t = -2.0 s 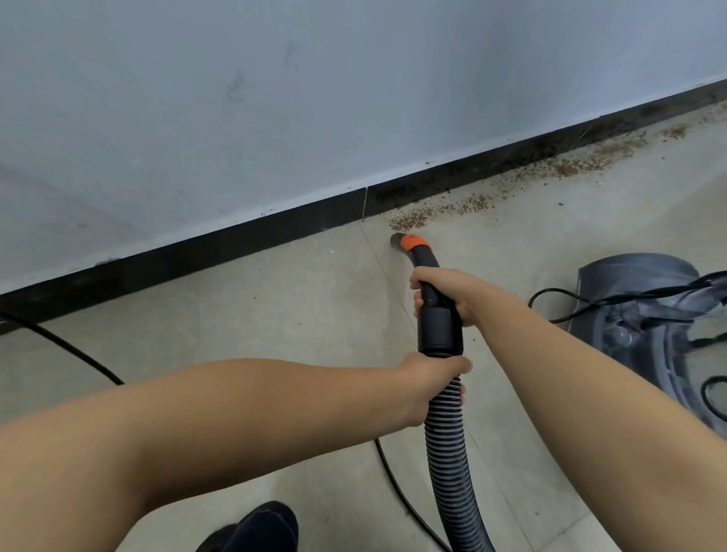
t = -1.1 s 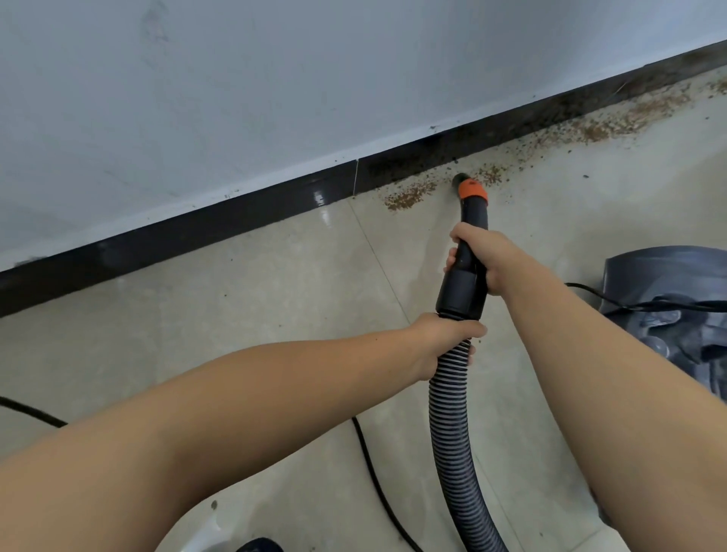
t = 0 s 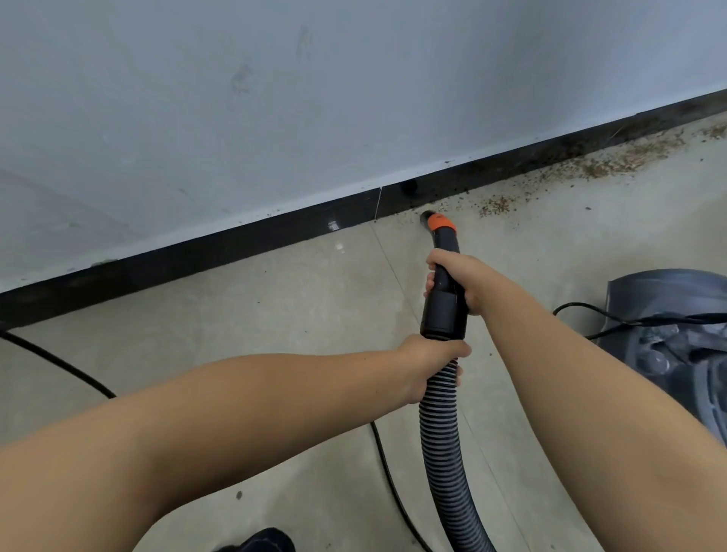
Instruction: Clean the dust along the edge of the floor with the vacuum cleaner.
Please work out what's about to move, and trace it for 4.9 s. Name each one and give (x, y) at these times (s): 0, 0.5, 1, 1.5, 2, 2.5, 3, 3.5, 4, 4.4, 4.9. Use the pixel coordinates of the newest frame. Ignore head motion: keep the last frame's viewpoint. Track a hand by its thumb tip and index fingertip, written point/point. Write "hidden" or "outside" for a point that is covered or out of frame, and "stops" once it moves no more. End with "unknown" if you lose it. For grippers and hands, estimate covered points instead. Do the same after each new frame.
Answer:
vacuum hose with black and orange nozzle: (444, 318) (475, 285) (462, 299) (420, 318) (452, 289) (480, 310) (487, 291) (528, 303) (499, 280) (553, 300) (525, 261)
left hand: (469, 353)/(456, 352) (498, 315)/(484, 315) (491, 335)/(475, 334) (451, 353)/(437, 352) (471, 321)/(460, 320) (499, 344)/(487, 341) (506, 319)/(493, 320) (547, 333)/(532, 331) (518, 313)/(503, 311) (574, 340)/(554, 340) (545, 290)/(528, 290)
right hand: (422, 267)/(428, 270) (459, 238)/(466, 241) (429, 254)/(437, 255) (388, 272)/(395, 272) (439, 242)/(444, 244) (468, 260)/(473, 262) (474, 242)/(480, 245) (518, 256)/(527, 258) (485, 235)/(491, 237) (540, 258)/(547, 263) (515, 219)/(519, 223)

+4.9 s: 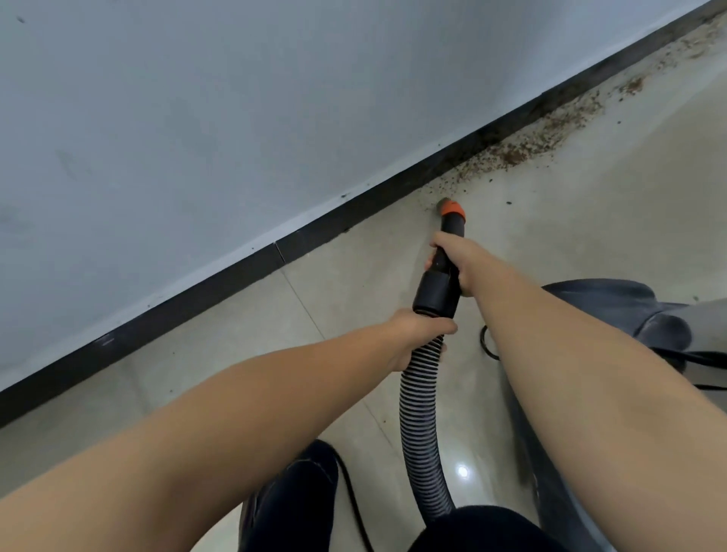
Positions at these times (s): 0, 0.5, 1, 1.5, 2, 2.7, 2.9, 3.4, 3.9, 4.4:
vacuum hose with black and orange nozzle: (437, 296) (448, 259) (443, 298) (417, 288) (443, 251) (487, 291) (480, 273) (447, 242) (466, 333) outside
left hand: (455, 333)/(441, 331) (463, 290)/(452, 290) (463, 332)/(452, 330) (438, 319)/(426, 319) (460, 280)/(451, 280) (497, 324)/(487, 324) (493, 304)/(482, 303) (460, 268)/(451, 270) (491, 373)/(481, 372) unknown
right hand: (424, 247)/(430, 249) (442, 216)/(447, 219) (432, 247)/(438, 250) (403, 239)/(407, 241) (437, 207)/(441, 209) (490, 244)/(497, 247) (478, 227)/(484, 230) (444, 197)/(449, 199) (448, 278)/(456, 279) (451, 348)/(466, 349)

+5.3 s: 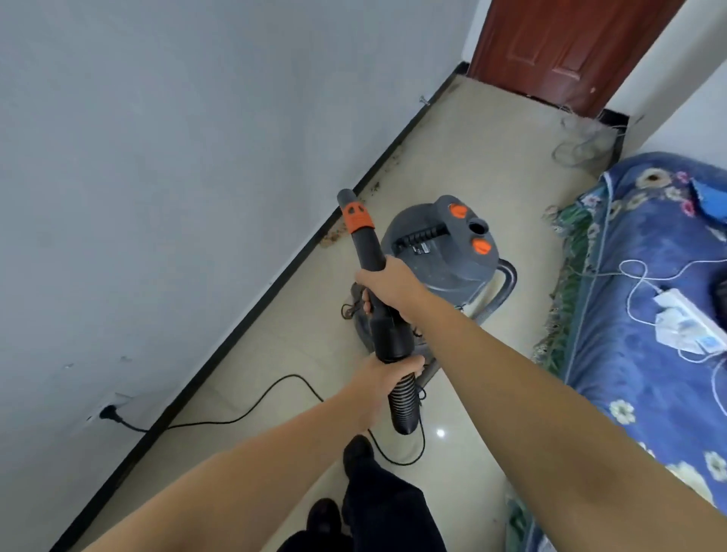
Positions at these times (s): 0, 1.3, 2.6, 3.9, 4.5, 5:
vacuum hose with black and orange nozzle: (392, 339) (725, 184) (564, 60) (410, 186) (403, 201) (401, 209)
left hand: (424, 363)/(420, 358) outside (586, 60)/(575, 70) (420, 179)/(418, 184) (413, 194)/(413, 198) (410, 201)/(411, 205)
right hand: (359, 280)/(364, 277) (696, 129)/(701, 126) (539, 39)/(535, 38) (393, 189)/(392, 188) (389, 210)/(388, 209) (387, 218)/(385, 218)

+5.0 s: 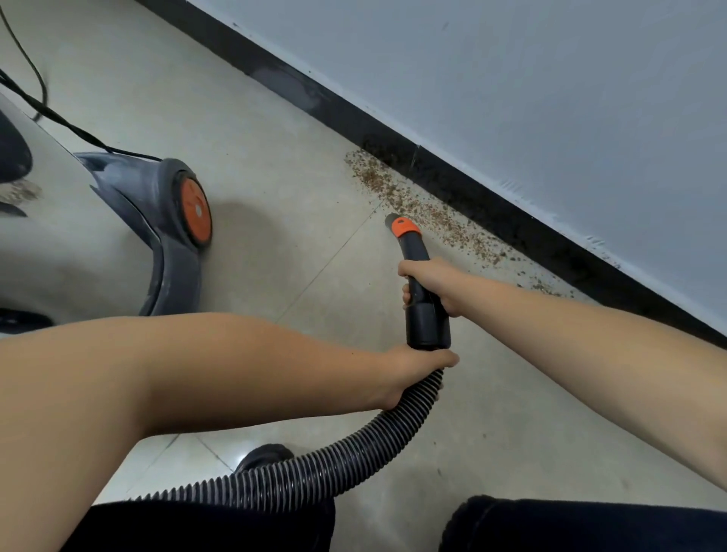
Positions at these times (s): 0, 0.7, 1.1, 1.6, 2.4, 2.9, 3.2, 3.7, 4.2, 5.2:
vacuum hose with black and orange nozzle: (428, 328) (391, 310) (437, 325) (391, 280) (420, 278) (396, 251) (381, 239) (424, 276) (393, 258) (391, 250)
left hand: (458, 359)/(442, 365) (419, 339)/(406, 345) (461, 359)/(446, 358) (418, 306)/(404, 313) (442, 306)/(427, 309) (417, 273)/(404, 276) (401, 260)/(390, 263) (448, 303)/(435, 304) (415, 282)/(403, 285) (418, 275)/(405, 282)
right hand: (396, 277)/(403, 277) (363, 261)/(371, 260) (414, 273)/(421, 274) (363, 235)/(369, 237) (399, 233)/(407, 234) (373, 208)/(379, 210) (358, 198)/(364, 200) (395, 231)/(401, 233) (367, 216)/(373, 217) (355, 216)/(363, 217)

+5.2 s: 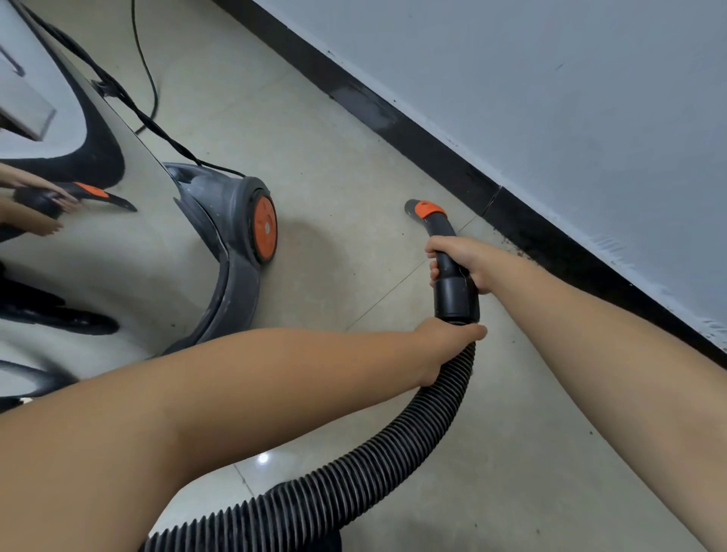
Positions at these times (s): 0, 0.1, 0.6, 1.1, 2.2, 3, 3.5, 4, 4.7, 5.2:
vacuum hose with black and orange nozzle: (457, 300) (448, 308) (462, 365) (506, 463) (497, 515) (478, 396) (534, 432) (527, 410) (486, 349) (534, 412)
left hand: (486, 336)/(469, 340) (482, 342)/(465, 347) (488, 409)/(470, 404) (518, 524)/(503, 507) outside (492, 449)/(478, 441) (538, 487)/(526, 474) (535, 461)/(520, 447) (497, 392)/(484, 384) (540, 465)/(524, 451)
right hand: (422, 256)/(430, 258) (411, 263)/(419, 264) (440, 301)/(449, 304) (511, 383)/(521, 389) (491, 421)/(500, 425) (476, 327)/(483, 333) (545, 365)/(550, 370) (533, 346)/(540, 351) (478, 291)/(482, 294) (532, 346)/(539, 352)

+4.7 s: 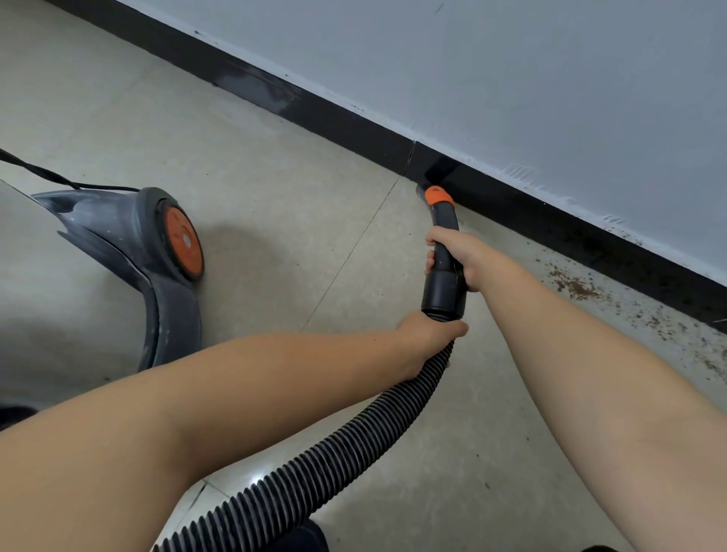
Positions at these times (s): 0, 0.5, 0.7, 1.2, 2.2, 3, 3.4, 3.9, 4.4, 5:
vacuum hose with black and orange nozzle: (444, 296) (499, 337) (499, 345) (444, 323) (444, 367) (559, 440) (582, 440) (564, 429) (592, 423) (581, 420)
left hand: (465, 330)/(451, 328) (518, 380)/(501, 374) (521, 389)/(503, 381) (469, 363)/(454, 361) (472, 410)/(459, 409) (581, 503)/(568, 494) (607, 500)/(592, 488) (588, 483)/(574, 473) (613, 477)/(598, 467) (599, 470)/(586, 460)
right hand: (422, 245)/(427, 247) (482, 281)/(489, 284) (481, 287)/(487, 290) (420, 269)/(427, 269) (411, 304)/(419, 303) (545, 364)/(545, 367) (577, 369)/(576, 368) (555, 357)/(556, 357) (585, 354)/(588, 356) (581, 352)/(580, 353)

